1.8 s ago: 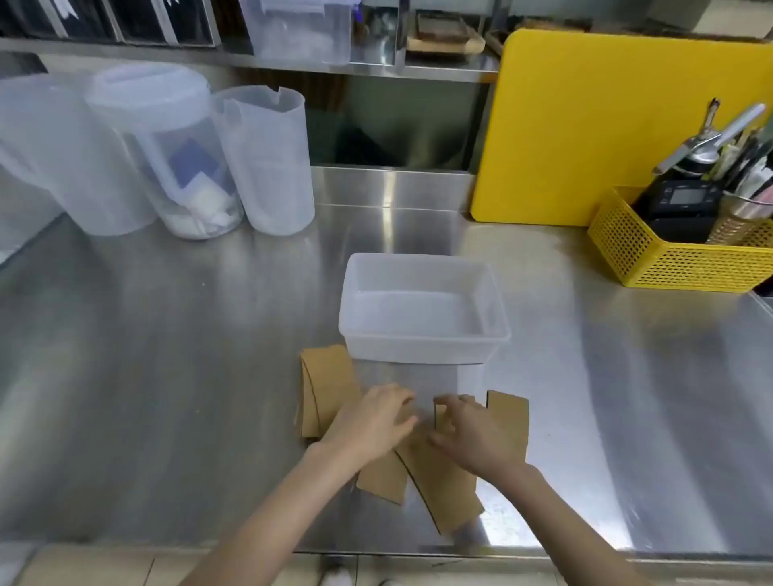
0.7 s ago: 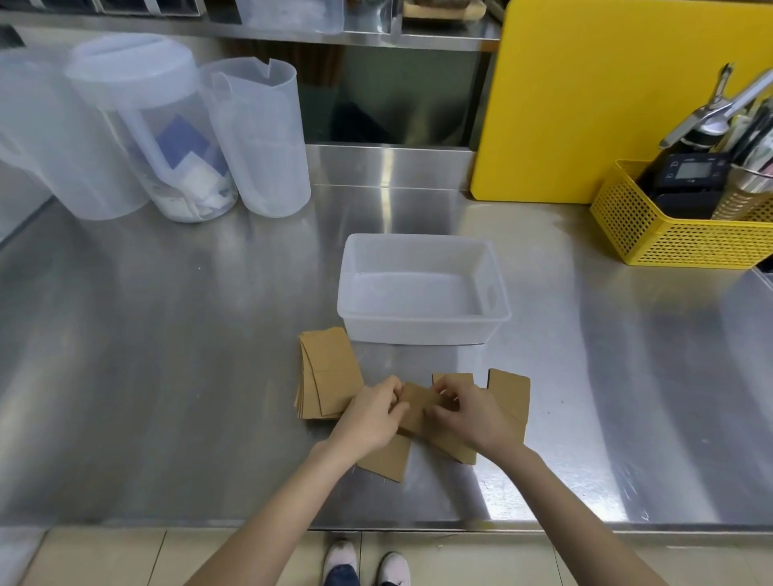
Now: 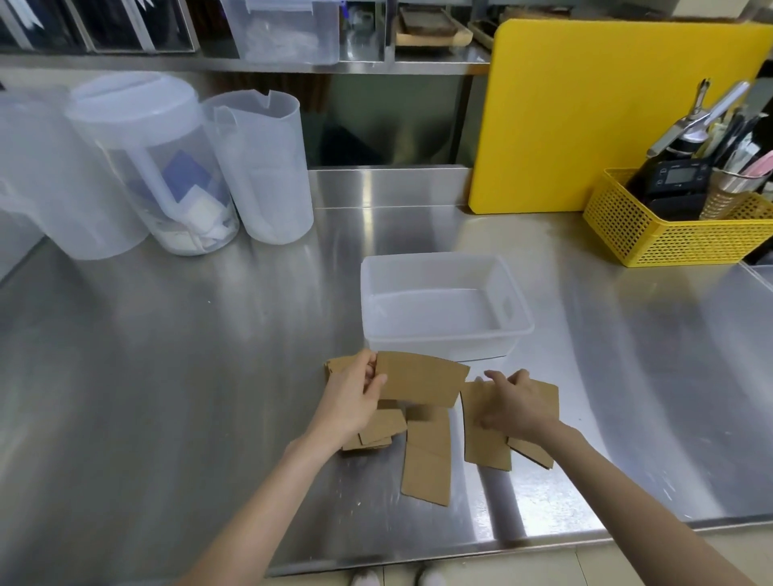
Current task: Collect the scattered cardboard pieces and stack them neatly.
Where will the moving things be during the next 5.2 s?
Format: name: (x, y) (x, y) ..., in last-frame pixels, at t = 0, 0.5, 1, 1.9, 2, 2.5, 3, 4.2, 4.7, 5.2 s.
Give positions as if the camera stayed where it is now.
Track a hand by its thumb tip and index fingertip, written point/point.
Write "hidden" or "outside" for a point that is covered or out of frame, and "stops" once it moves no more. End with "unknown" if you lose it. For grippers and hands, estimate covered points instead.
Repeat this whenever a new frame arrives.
brown cardboard sleeve: (419, 378) (422, 374) (413, 356) (421, 360) (431, 364) (452, 370) (467, 371) hidden hidden hidden
brown cardboard sleeve: (486, 425) (483, 429) (510, 374) (444, 359) (445, 361) (457, 367) (473, 368) hidden hidden hidden
brown cardboard sleeve: (536, 423) (536, 423) (536, 423) (536, 423) (536, 423) (541, 423) (541, 424) (458, 368) (414, 366) (396, 369)
left hand: (386, 367)/(385, 360) (387, 369)/(385, 362) (369, 360)/(366, 358) (406, 360)/(396, 352) (404, 363)/(396, 356) (414, 373)/(410, 366) (426, 373)/(424, 368) (420, 366)/(415, 355) (373, 375)/(368, 366) (355, 381)/(349, 373)
right hand: (478, 420)/(484, 371) (478, 422)/(484, 384) (502, 339)/(490, 335) (431, 340)/(423, 330) (446, 335)/(438, 331) (524, 401)/(530, 369) (534, 409)/(532, 379) (428, 360)/(410, 332) (442, 394)/(437, 389) (430, 438)/(438, 399)

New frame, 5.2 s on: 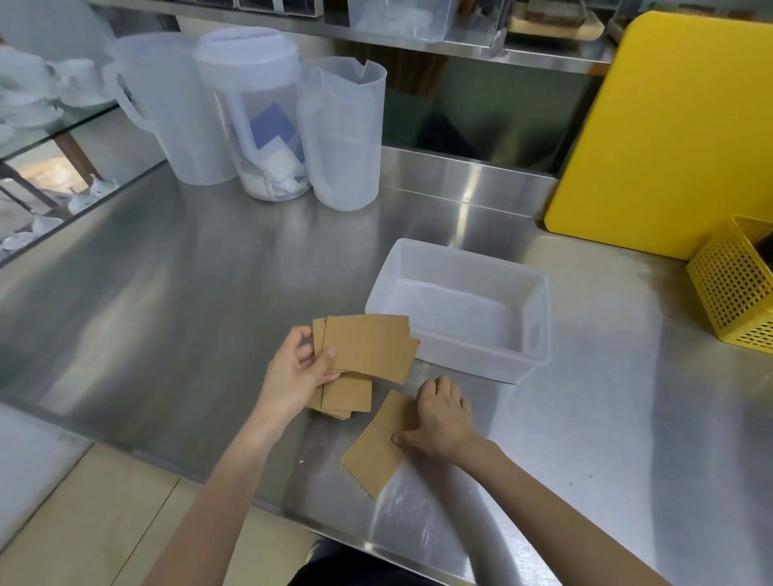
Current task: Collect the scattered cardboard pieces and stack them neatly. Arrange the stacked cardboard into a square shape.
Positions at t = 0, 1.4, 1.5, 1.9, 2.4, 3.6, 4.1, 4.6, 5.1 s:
brown cardboard sleeve: (367, 346) (411, 368) (411, 368) (424, 362) (481, 390) (465, 412) (412, 366) (343, 349) (340, 353)
brown cardboard sleeve: (383, 443) (417, 405) (417, 405) (426, 404) hidden hidden hidden hidden hidden
left hand: (331, 345)/(327, 335) (385, 359)/(380, 346) (387, 359)/(381, 346) (389, 357)/(385, 341) (437, 385)/(438, 360) (434, 406)/(435, 385) (383, 371)/(383, 362) (327, 327)/(317, 311) (351, 319)/(356, 304)
right hand: (393, 433)/(419, 399) (403, 338)/(395, 326) (403, 340)/(396, 327) (460, 358)/(480, 321) (492, 398)/(502, 375) (489, 421)/(488, 392) (435, 353)/(436, 302) (378, 353)/(384, 339) (357, 364)/(370, 376)

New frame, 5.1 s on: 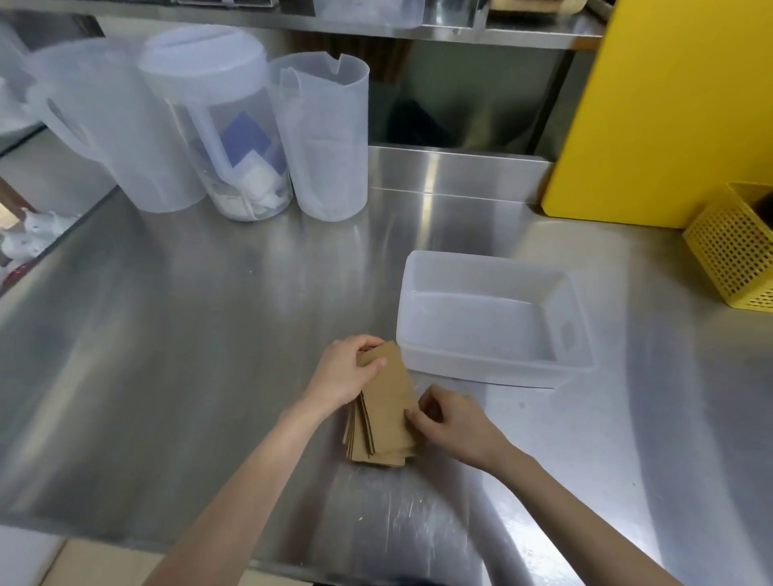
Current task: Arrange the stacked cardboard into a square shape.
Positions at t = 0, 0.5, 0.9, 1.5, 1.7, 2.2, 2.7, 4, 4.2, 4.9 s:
stack of brown cardboard sleeves: (382, 411) (382, 402) (376, 404) (364, 445) (373, 443) (410, 424) (414, 414) (389, 454) (393, 455) (406, 448)
left hand: (384, 352)/(383, 332) (378, 376)/(346, 357) (373, 382)/(361, 375) (362, 442)/(342, 402) (375, 459)/(351, 401) (415, 453)/(389, 395) (427, 453)/(406, 417) (386, 481)/(349, 389) (388, 483)/(351, 392) (386, 481)/(360, 397)
right hand: (404, 404)/(422, 415) (394, 393)/(411, 394) (374, 389)/(381, 400) (365, 446)/(368, 412) (380, 456)/(380, 403) (417, 458)/(422, 388) (408, 455)/(428, 379) (415, 479)/(396, 395) (418, 486)/(412, 385) (432, 477)/(447, 390)

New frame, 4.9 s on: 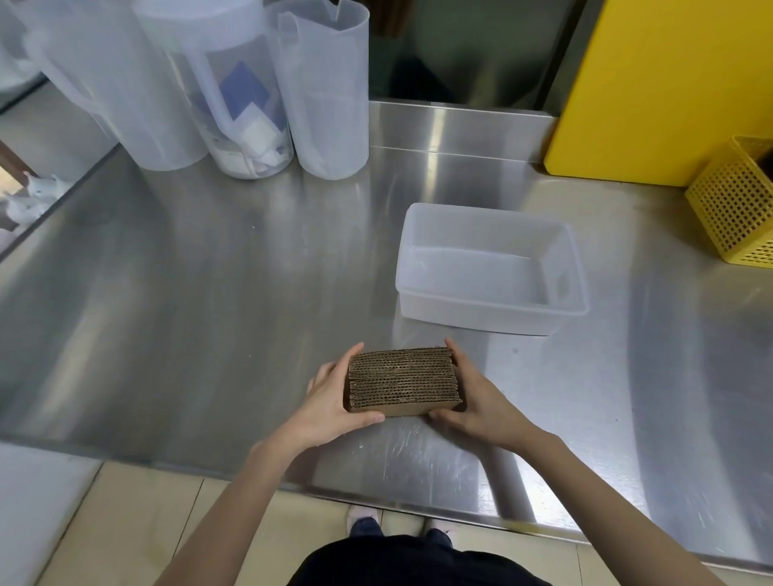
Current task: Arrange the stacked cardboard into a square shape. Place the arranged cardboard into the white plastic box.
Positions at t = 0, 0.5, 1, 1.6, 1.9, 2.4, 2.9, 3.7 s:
stack of brown cardboard sleeves: (403, 381) (404, 380) (403, 380) (437, 297) (465, 249) (453, 248) (442, 261) (435, 265)
left hand: (385, 414)/(360, 340) (378, 408)/(364, 348) (381, 406)/(369, 348) (393, 301)/(396, 265) (434, 230)/(436, 211) (455, 215)/(442, 228) (449, 229)/(429, 235) (439, 240)/(425, 243)
right hand: (428, 411)/(443, 334) (433, 409)/(442, 340) (434, 407)/(438, 354) (463, 326)/(475, 276) (484, 278)/(500, 236) (451, 271)/(463, 274) (435, 277)/(449, 283) (426, 273)/(452, 286)

